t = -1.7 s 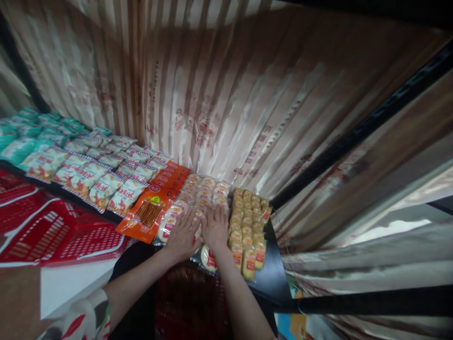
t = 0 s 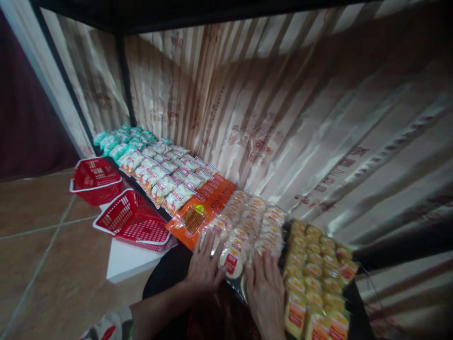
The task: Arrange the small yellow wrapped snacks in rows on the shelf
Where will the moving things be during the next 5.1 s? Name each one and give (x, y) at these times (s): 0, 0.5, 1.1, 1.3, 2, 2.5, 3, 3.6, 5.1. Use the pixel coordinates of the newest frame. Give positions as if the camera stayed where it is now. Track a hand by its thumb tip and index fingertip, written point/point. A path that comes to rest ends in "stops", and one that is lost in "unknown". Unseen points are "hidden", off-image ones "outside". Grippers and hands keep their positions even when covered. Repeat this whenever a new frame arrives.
left hand: (225, 270)/(226, 244) (225, 267)/(227, 242) (227, 270)/(229, 247) (225, 268)/(228, 246) (239, 264)/(241, 243) (238, 263)/(240, 243) (257, 276)/(265, 255) (316, 306)/(322, 282) (307, 246)/(302, 233)
right hand: (248, 267)/(256, 252) (245, 266)/(251, 253) (243, 271)/(249, 256) (245, 268)/(250, 254) (248, 248)/(253, 236) (248, 245)/(253, 235) (319, 277)/(321, 263) (352, 299)/(348, 281) (345, 256)/(343, 254)

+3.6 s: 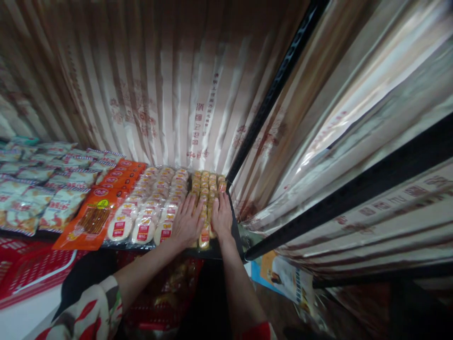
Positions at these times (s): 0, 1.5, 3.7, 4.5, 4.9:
left hand: (201, 217)/(202, 201) (202, 184)/(200, 177) (200, 220)/(196, 204) (197, 219)/(196, 206) (200, 205)/(197, 193)
right hand: (216, 201)/(218, 192) (220, 179)/(222, 178) (224, 201)/(216, 196) (218, 201)/(213, 196) (229, 194)/(223, 190)

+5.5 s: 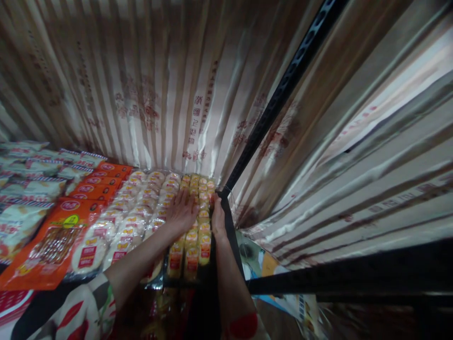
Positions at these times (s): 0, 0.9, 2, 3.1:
left hand: (196, 206)/(193, 196) (195, 196)/(194, 187) (192, 283)/(197, 257) (194, 268)/(194, 245)
right hand: (220, 198)/(213, 193) (222, 195)/(216, 190) (221, 231)/(215, 219) (205, 233)/(208, 219)

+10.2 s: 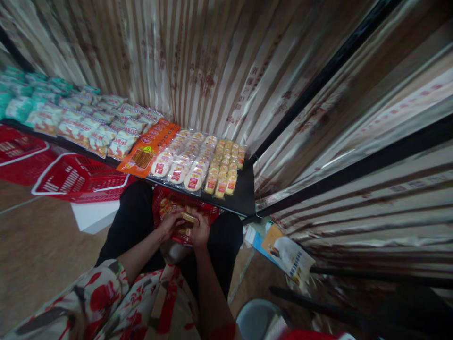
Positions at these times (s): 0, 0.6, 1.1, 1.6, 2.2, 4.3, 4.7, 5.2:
small yellow wrapped snack: (188, 217) (188, 216) (187, 217) (189, 218) (189, 219) (188, 219) (196, 215) (218, 207)
left hand: (183, 215)/(183, 210) (185, 221)/(185, 212) (180, 225)/(186, 217) (183, 225)/(189, 221) (182, 227)/(190, 223) (187, 222)/(185, 221) (189, 219)/(190, 216) (211, 212)/(212, 208)
right hand: (197, 220)/(191, 215) (195, 216)/(197, 212) (192, 218)/(196, 211) (193, 217)/(197, 211) (193, 216)/(196, 212) (189, 223)/(190, 217) (196, 225)/(198, 214) (218, 219)/(222, 208)

